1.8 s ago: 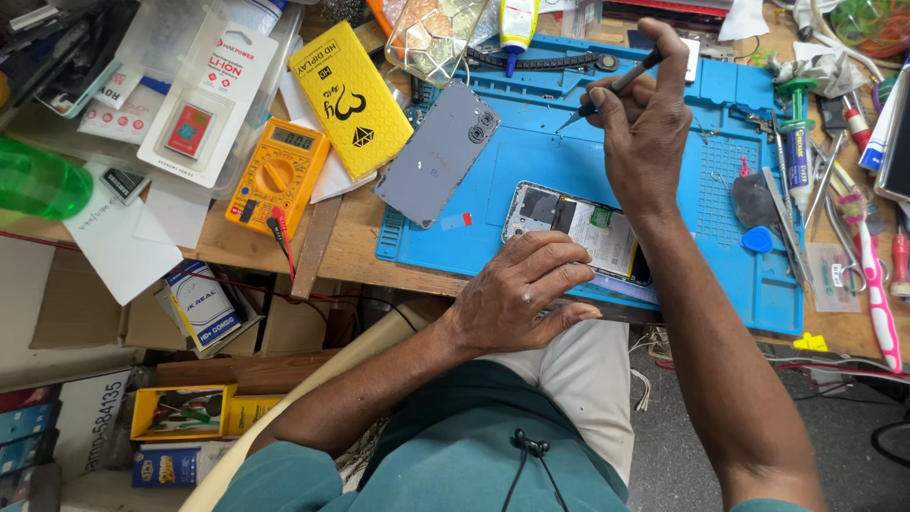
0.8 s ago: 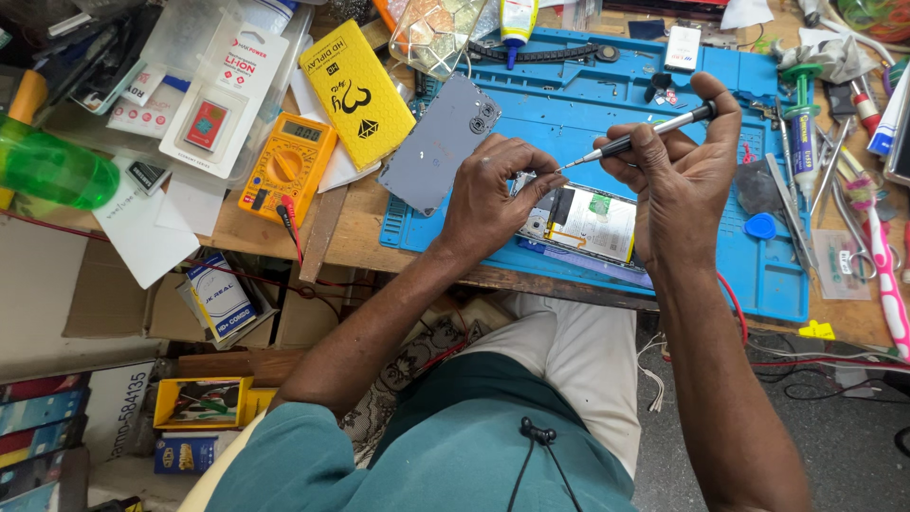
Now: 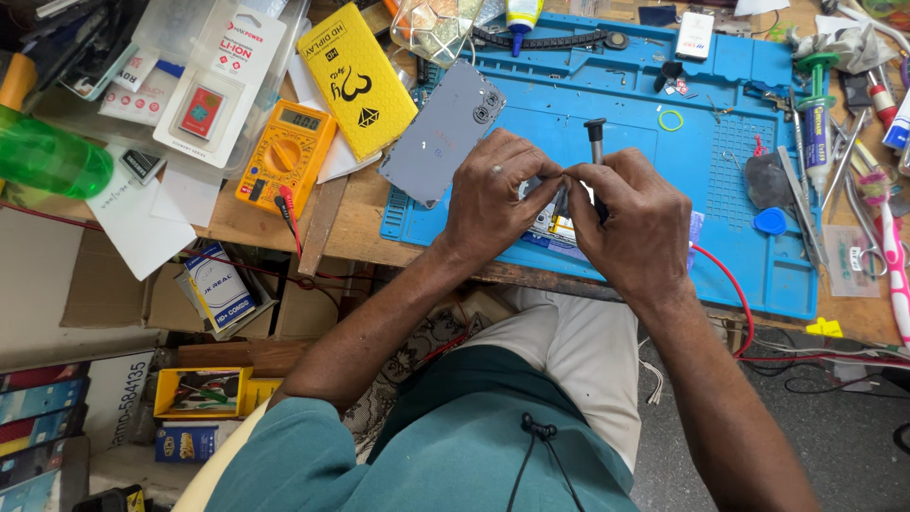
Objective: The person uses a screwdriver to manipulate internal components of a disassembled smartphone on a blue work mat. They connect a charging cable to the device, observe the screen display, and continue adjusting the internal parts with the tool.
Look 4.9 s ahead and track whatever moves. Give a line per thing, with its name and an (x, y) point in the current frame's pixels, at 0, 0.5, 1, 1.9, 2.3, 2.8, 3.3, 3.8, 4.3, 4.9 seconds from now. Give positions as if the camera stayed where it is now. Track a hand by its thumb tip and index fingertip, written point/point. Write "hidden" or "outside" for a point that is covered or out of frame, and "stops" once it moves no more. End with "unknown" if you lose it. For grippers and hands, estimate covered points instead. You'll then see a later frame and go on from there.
black and silver precision screwdriver: (597, 159) (596, 157) (659, 167) (657, 177) (650, 177) (798, 245) (769, 281) (759, 280) (748, 251) (739, 235)
smartphone with back cover removed: (557, 216) (557, 216) (557, 216) (557, 216) (557, 216) (661, 228) (662, 214) (657, 210) stops
left hand: (562, 180)/(553, 175) (562, 188)/(557, 181) (573, 194)/(571, 187) (574, 200)/(568, 196) (571, 199)/(566, 195) (595, 253)/(613, 213) (630, 299)/(647, 259) (630, 301)/(646, 259) (628, 300)/(644, 259) (599, 271)/(618, 198)
right hand: (570, 184)/(574, 171) (572, 186)/(584, 178) (638, 190)/(663, 145) (617, 188)/(723, 143) (615, 186)/(714, 142) (755, 241)/outside (744, 277)/(863, 293) (731, 276)/(842, 289) (719, 253)/(814, 234) (714, 239)/(770, 207)

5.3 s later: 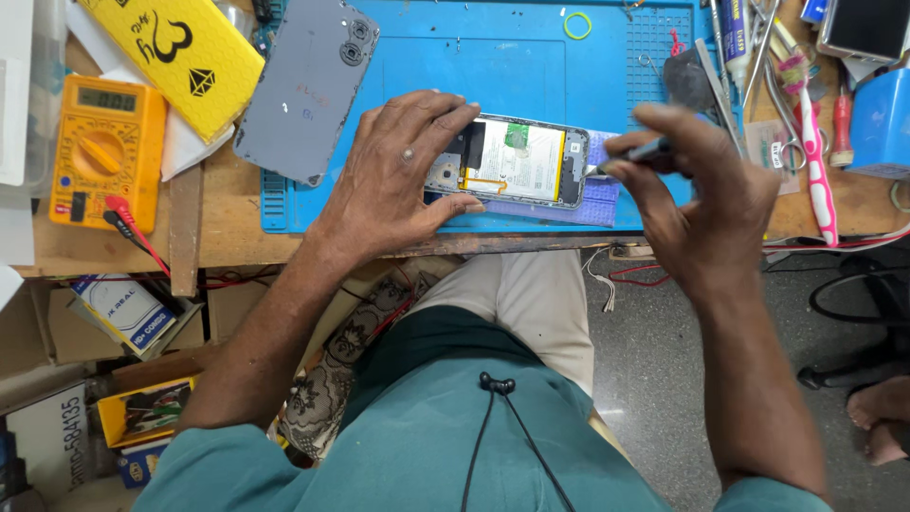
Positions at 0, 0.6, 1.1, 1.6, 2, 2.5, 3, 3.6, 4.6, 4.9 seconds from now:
black and silver precision screwdriver: (640, 154) (638, 154) (634, 161) (630, 155) (605, 147) (645, 151) (633, 156) (697, 73) hidden hidden
smartphone with back cover removed: (500, 158) (501, 160) (494, 163) (492, 163) (493, 160) (494, 166) (491, 161) (491, 167) (640, 115) (636, 107)
red charging cable with white plug: (594, 172) (594, 172) (594, 172) (594, 172) (594, 172) (594, 172) (594, 172) (594, 172) (629, 313) (612, 307)
left hand: (476, 213)/(470, 108) (477, 212)/(469, 108) (474, 215)/(465, 111) (471, 213)/(464, 111) (476, 215)/(461, 109) (474, 214)/(461, 111) (472, 214)/(459, 110) (451, 212)/(445, 109) outside/(751, 44) outside/(725, 26)
right hand: (610, 163)/(652, 113) (609, 167)/(660, 120) (589, 158)/(653, 111) (596, 167)/(653, 116) (586, 164)/(610, 118) (602, 152)/(672, 101) (590, 158)/(657, 111) (671, 86)/(693, 65) (635, 190)/(627, 139) (624, 182)/(620, 133)

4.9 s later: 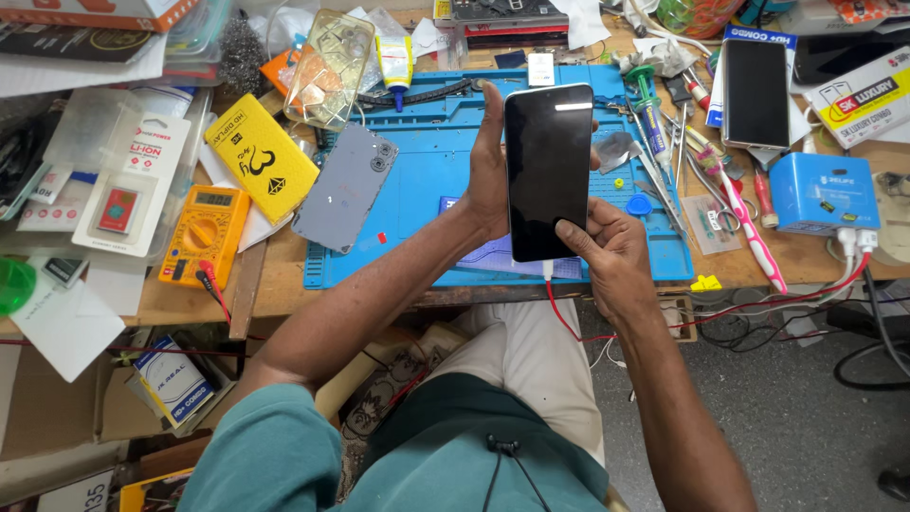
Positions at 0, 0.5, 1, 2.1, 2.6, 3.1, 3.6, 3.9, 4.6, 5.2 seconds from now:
smartphone with back cover removed: (549, 174) (543, 166) (537, 170) (561, 162) (589, 151) (586, 160) (585, 163) (584, 161) (635, 147) (480, 211)
red charging cable with white plug: (566, 326) (554, 315) (546, 313) (550, 325) (557, 315) (558, 317) (558, 321) (553, 319) (580, 310) (579, 212)
left hand: (483, 89)/(592, 122) (486, 92)/(582, 119) (480, 93)/(576, 121) (530, 182)/(532, 173) (538, 211)/(534, 201) (536, 205)/(533, 208) (536, 218)/(535, 208) (530, 240)/(533, 214) (474, 202)/(482, 190) (431, 223)/(422, 178)
right hand: (557, 226)/(553, 195) (549, 221)/(548, 192) (544, 225)/(543, 204) (558, 216)/(562, 195) (582, 206)/(585, 179) (579, 213)/(584, 181) (580, 217)/(584, 192) (582, 215)/(583, 194) (631, 205)/(658, 189) (532, 245)/(506, 215)

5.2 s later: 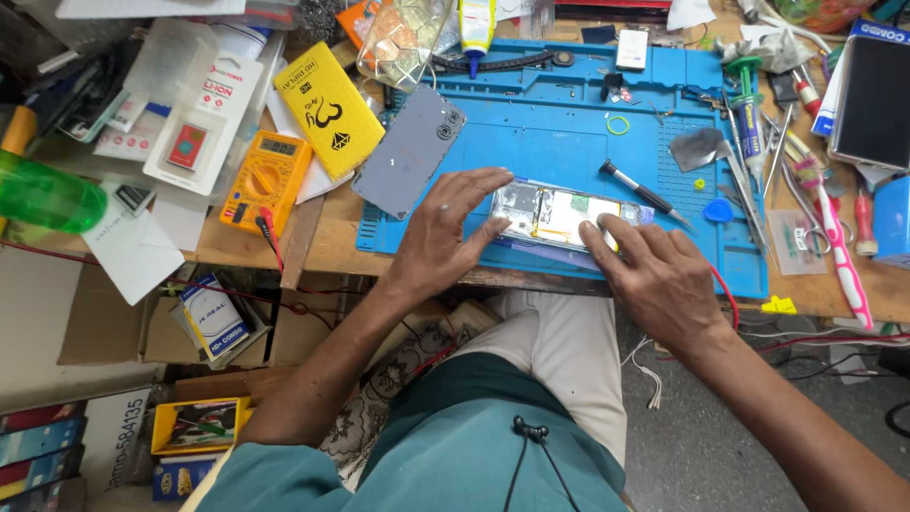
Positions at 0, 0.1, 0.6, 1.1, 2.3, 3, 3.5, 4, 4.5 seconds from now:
black and silver precision screwdriver: (644, 195) (644, 195) (661, 155) (576, 65) (725, 180) (720, 179) stops
left hand: (510, 224)/(510, 173) (509, 238)/(505, 172) (509, 243)/(505, 159) (513, 247)/(510, 163) (591, 289)/(604, 211) (599, 290)/(602, 219) stops
right hand: (610, 263)/(590, 226) (601, 271)/(592, 231) (649, 125)/(652, 119) (579, 82)/(612, 23) (718, 180)/(798, 158) (704, 180)/(778, 151) (703, 184)/(773, 155) stops

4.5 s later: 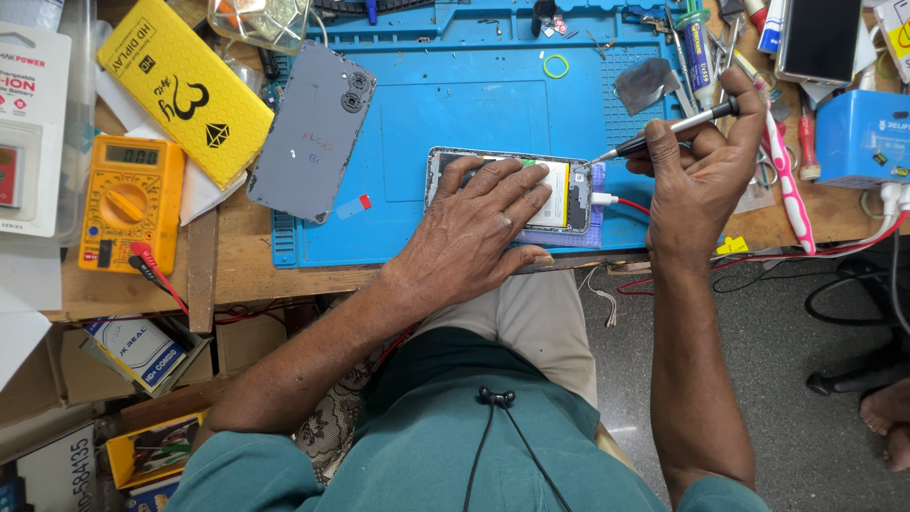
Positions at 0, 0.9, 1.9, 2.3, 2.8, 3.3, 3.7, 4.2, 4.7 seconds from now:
black and silver precision screwdriver: (665, 132) (618, 123) (615, 122) (616, 120) (619, 110) (610, 121) (608, 124) outside outside
smartphone with back cover removed: (509, 189) (505, 186) (504, 188) (505, 184) (504, 182) (502, 186) (503, 189) (492, 179) (488, 175)
right hand: (648, 128)/(722, 84) (591, 135)/(630, 79) (580, 140)/(622, 76) (582, 139)/(621, 73) (583, 137)/(626, 66) (576, 135)/(619, 76) (584, 136)/(627, 75) outside outside

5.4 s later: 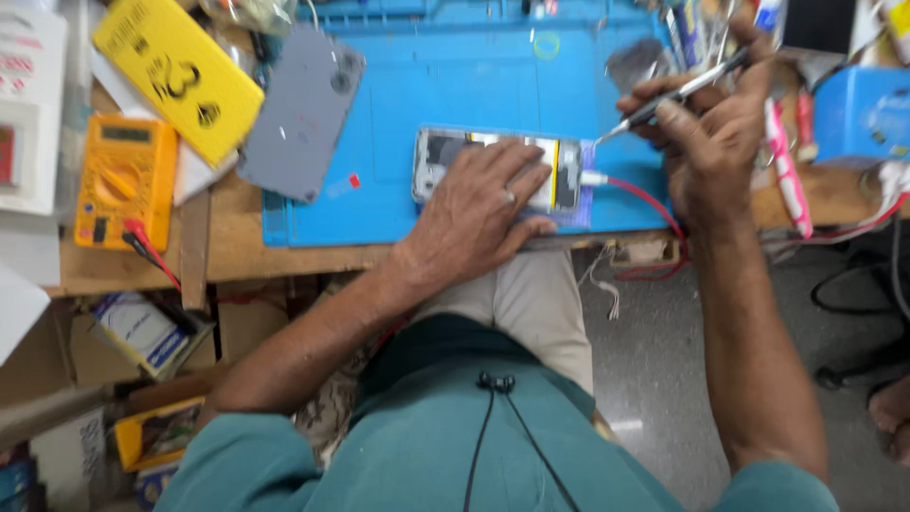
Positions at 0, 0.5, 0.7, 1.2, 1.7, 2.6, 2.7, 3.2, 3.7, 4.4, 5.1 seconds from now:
black and silver precision screwdriver: (674, 97) (661, 210) (654, 211) (650, 208) (648, 205) (598, 178) (604, 179) (603, 178) (598, 181) outside outside
left hand: (548, 232)/(545, 166) (541, 217)/(546, 163) (540, 218)/(545, 164) (541, 219)/(543, 165) (540, 219)/(544, 164) (540, 217)/(545, 163) (540, 219)/(543, 167) (541, 216)/(545, 163) (539, 216)/(543, 164) (538, 235)/(508, 219) (536, 242)/(490, 232)
right hand: (661, 105)/(736, 31) (645, 208)/(745, 190) (638, 210)/(738, 193) (634, 205)/(733, 189) (629, 204)/(719, 180) (570, 200)/(600, 143) (575, 192)/(605, 137) (560, 191)/(600, 140) (567, 192)/(599, 144) outside outside

